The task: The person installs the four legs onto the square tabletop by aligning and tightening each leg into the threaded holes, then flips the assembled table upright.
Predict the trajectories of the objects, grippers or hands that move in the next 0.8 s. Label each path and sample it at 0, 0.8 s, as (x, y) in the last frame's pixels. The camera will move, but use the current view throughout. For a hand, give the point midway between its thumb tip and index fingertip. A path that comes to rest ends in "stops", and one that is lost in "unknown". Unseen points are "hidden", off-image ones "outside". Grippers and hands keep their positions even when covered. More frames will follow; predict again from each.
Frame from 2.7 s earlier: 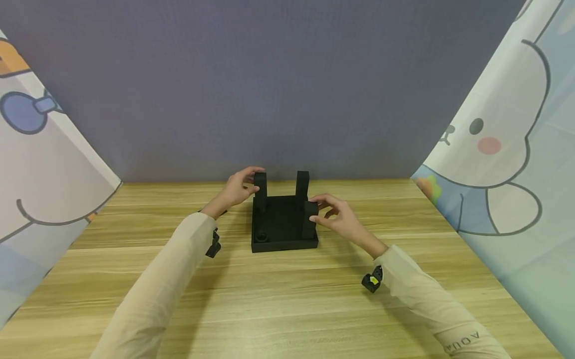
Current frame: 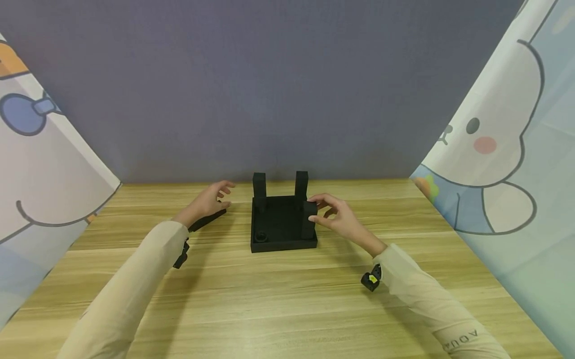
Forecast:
left hand: (229, 195) (218, 205)

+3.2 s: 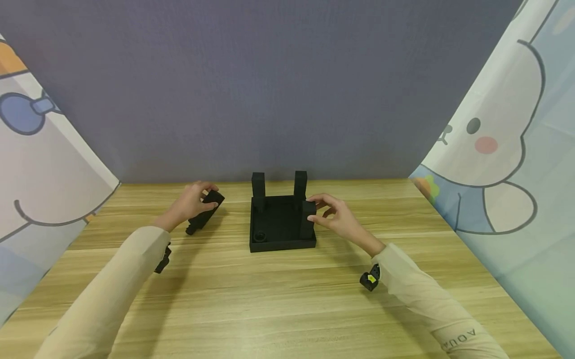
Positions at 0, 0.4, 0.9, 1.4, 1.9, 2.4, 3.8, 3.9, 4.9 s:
black square table leg: (205, 212) (210, 209) (218, 206) (226, 205) (232, 205) (244, 206) (258, 220) stops
left hand: (212, 198) (215, 195) (219, 192) (225, 193) (230, 192) (238, 194) (255, 210) stops

